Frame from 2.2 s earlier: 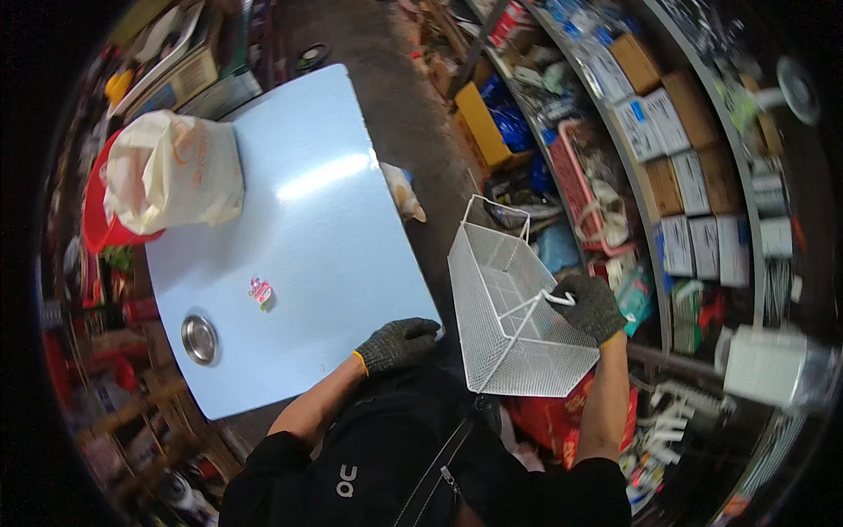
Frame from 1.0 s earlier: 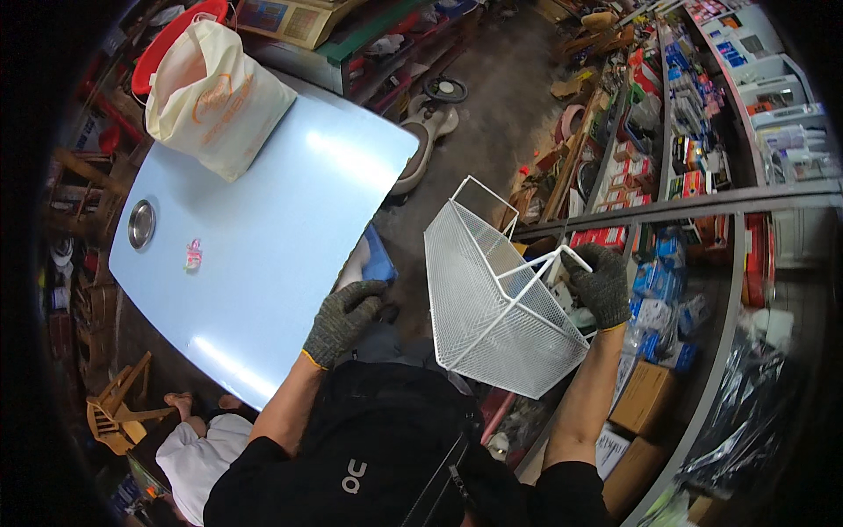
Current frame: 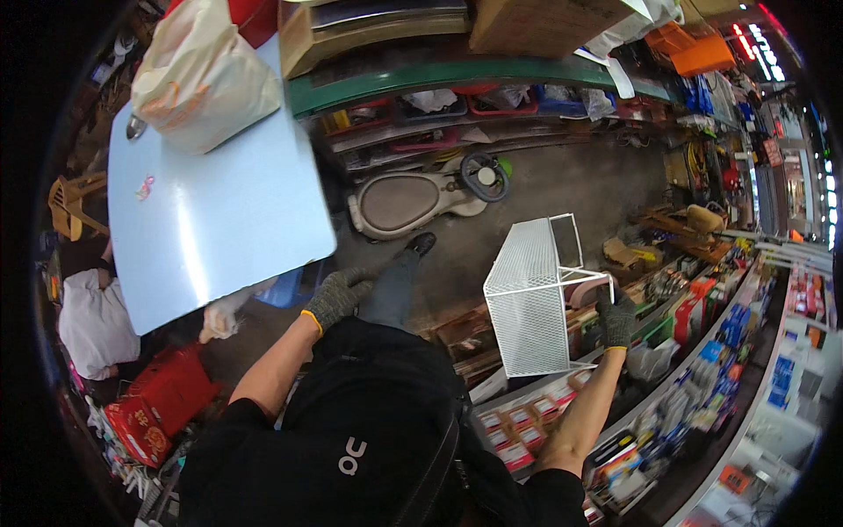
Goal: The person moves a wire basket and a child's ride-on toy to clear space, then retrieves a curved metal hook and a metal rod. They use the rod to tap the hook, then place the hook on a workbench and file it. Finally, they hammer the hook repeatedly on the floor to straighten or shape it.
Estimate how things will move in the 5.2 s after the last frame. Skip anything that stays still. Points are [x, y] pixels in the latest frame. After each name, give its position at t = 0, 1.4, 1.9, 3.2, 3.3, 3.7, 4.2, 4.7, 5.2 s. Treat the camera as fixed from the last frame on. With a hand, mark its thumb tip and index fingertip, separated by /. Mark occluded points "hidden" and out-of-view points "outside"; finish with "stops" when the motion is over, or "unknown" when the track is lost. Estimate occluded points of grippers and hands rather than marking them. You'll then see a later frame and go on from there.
white wire mesh basket: [531, 296] [567, 206] [561, 202] [554, 208] [554, 208] [554, 208] [554, 208] [554, 208] [555, 196]
cream ride-on toy car with gray steering wheel: [427, 198] [427, 198] [427, 198] [450, 189] [449, 187] [444, 200] [447, 201] [449, 197] [442, 215]
green light-up ball: [504, 167] [504, 167] [504, 167] [504, 167] [504, 167] [503, 163] [502, 167] [554, 193] [550, 183]
left hand: [370, 287]/[373, 279] [498, 263]/[486, 265] [507, 259]/[498, 255] [480, 177]/[478, 189] [481, 176]/[479, 187] [474, 194]/[468, 204] [474, 197]/[470, 200] [471, 190]/[470, 199] [457, 231]/[456, 236]
right hand: [602, 291]/[604, 294] [578, 209]/[575, 201] [554, 194]/[552, 194] [544, 157]/[542, 155] [545, 165]/[545, 160] [508, 170]/[516, 153] [512, 161]/[512, 152] [571, 199]/[581, 186] [539, 200]/[538, 195]

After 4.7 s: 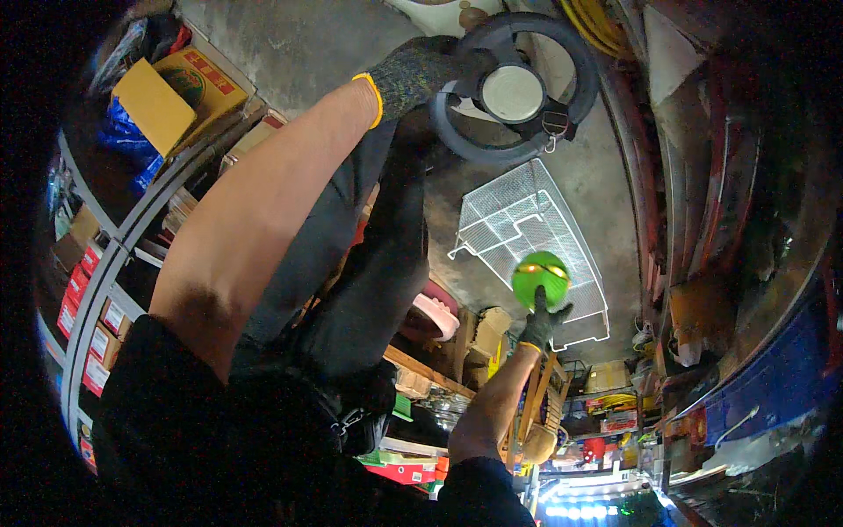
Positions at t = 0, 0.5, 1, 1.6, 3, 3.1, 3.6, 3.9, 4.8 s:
white wire mesh basket: [529, 250] [546, 252] [540, 185] outside outside stops
cream ride-on toy car with gray steering wheel: [481, 33] [384, 6] [260, 52] [168, 91] [468, 28] [470, 29] [480, 21] [468, 25] [490, 57]
green light-up ball: [540, 281] [555, 282] [560, 263] [355, 5] hidden hidden hidden hidden hidden
left hand: [490, 61]/[474, 71] [260, 63]/[289, 68] [119, 192]/[146, 186] [91, 301]/[115, 280] [277, 231]/[313, 154] [310, 227]/[344, 151] [438, 183]/[436, 146] [320, 164]/[330, 145] outside
right hand: [543, 287]/[570, 298] [529, 228]/[542, 222] [522, 107]/[548, 101] outside [608, 236]/[622, 213] [615, 255]/[625, 224] [514, 261]/[530, 244] [485, 245]/[526, 225] [557, 308]/[565, 278]

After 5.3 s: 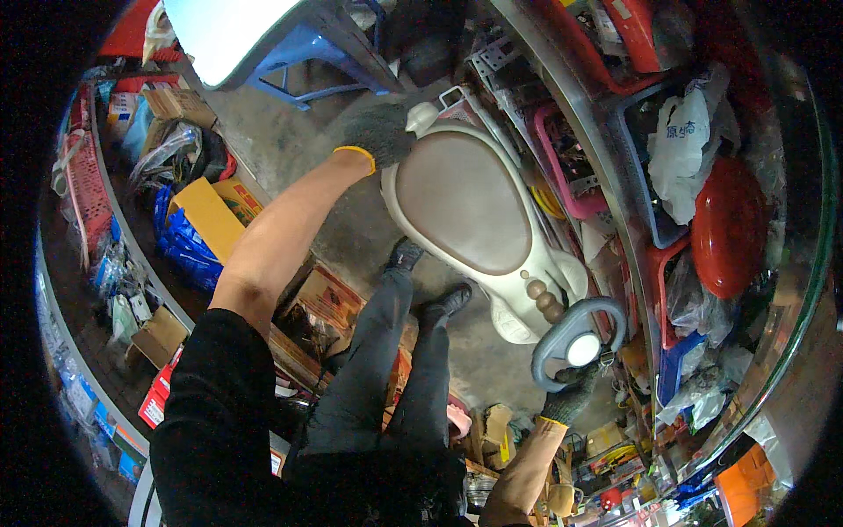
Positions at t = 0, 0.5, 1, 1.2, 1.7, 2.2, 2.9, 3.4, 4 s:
cream ride-on toy car with gray steering wheel: [490, 237] [496, 223] [498, 211] stops
left hand: [410, 134]/[408, 112] [433, 125]/[429, 103] [337, 298]/[335, 289] [310, 336]/[309, 324] [312, 310]/[317, 297] [289, 338]/[291, 329] [172, 204]/[182, 200] [156, 175]/[164, 175] [133, 48]/[141, 47]
right hand: [592, 368]/[586, 359] [600, 307]/[590, 295] [494, 388]/[492, 388] [479, 411]/[481, 405] [493, 412]/[492, 406] [515, 359]/[517, 365] [136, 151]/[160, 128] unknown

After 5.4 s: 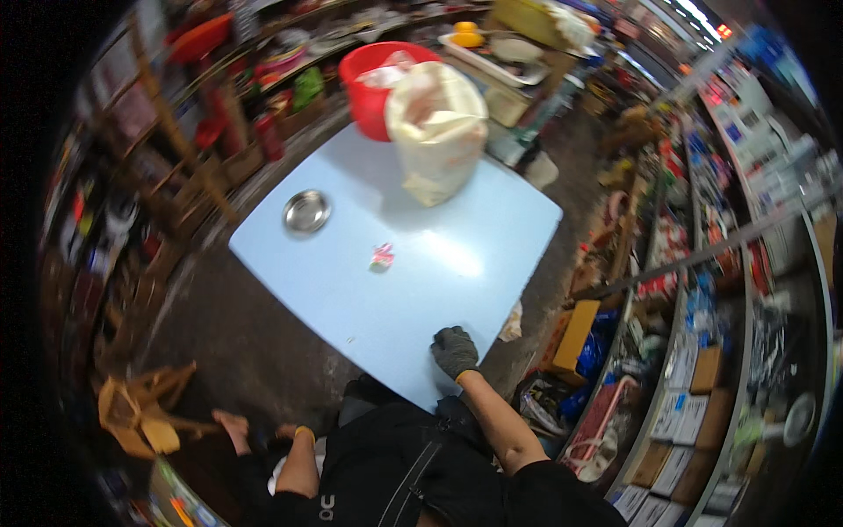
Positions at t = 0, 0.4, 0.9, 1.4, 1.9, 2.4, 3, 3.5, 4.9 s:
left hand: [322, 411]/[310, 406] [301, 400]/[298, 394] [252, 387]/[254, 382] [203, 358]/[204, 357] [175, 311]/[180, 310] [200, 187]/[199, 190] [230, 156]/[230, 161] [329, 63]/[327, 68] [467, 14]/[463, 18]
right hand: [436, 345]/[440, 338] [437, 349]/[442, 344] [309, 326]/[321, 327] [235, 237]/[242, 234] [251, 222]/[260, 225] [267, 229]/[266, 235] [331, 95]/[332, 102] [368, 133]/[372, 138] [488, 57]/[488, 60]

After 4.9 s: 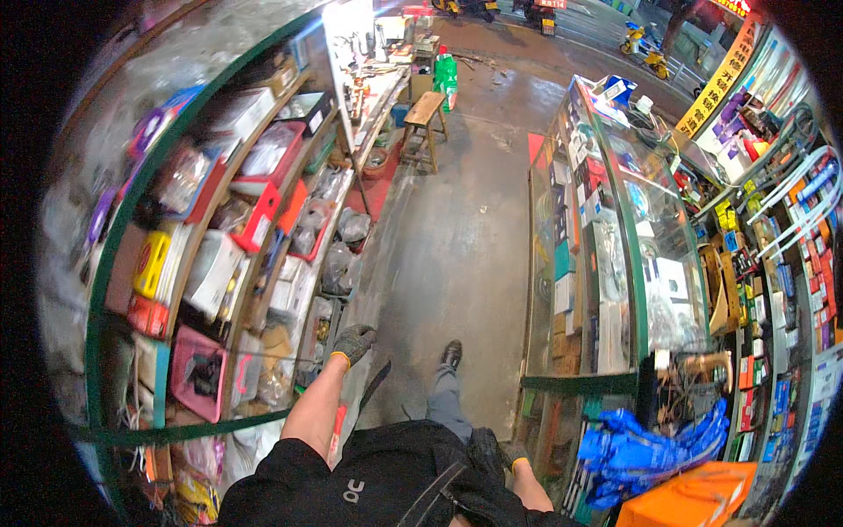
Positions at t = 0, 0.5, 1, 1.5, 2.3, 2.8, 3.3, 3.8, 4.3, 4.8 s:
left hand: [373, 336]/[370, 335] [371, 368]/[368, 368] [443, 134]/[438, 137] [444, 148]/[440, 154] [467, 59]/[463, 65] [509, 46]/[508, 50] [498, 35]/[496, 39] [493, 37]/[493, 42] [506, 43]/[506, 47] [512, 67]/[512, 70]
right hand: [495, 449]/[497, 448] [526, 260]/[525, 265] [539, 220]/[540, 226] [545, 134]/[547, 138] [543, 80]/[545, 82] [554, 77]/[554, 78] [539, 64]/[539, 66] [532, 60]/[531, 62] [508, 20]/[506, 25] [505, 23]/[503, 27]

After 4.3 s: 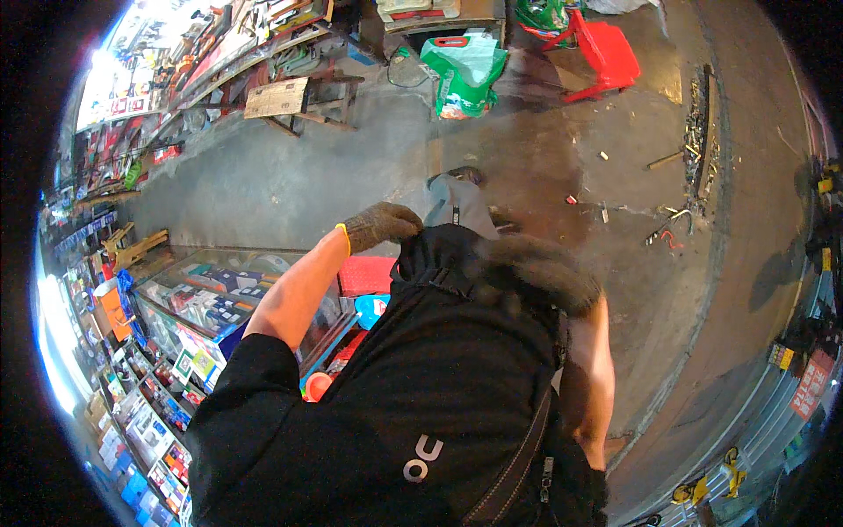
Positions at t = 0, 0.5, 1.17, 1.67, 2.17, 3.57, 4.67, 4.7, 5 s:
left hand: [414, 228]/[419, 225] [387, 238]/[388, 239] [426, 211]/[424, 211] [417, 222]/[414, 223] [454, 145]/[453, 147] [585, 127]/[574, 131] [611, 154]/[604, 159] [614, 158]/[607, 164] [605, 170]/[600, 174]
right hand: [521, 255]/[503, 239] [560, 237]/[540, 225] [553, 263]/[553, 250] [572, 325]/[573, 320] [588, 289]/[586, 291] [704, 219]/[698, 218] [707, 204]/[702, 205] [707, 204]/[702, 205] [686, 194]/[681, 194]

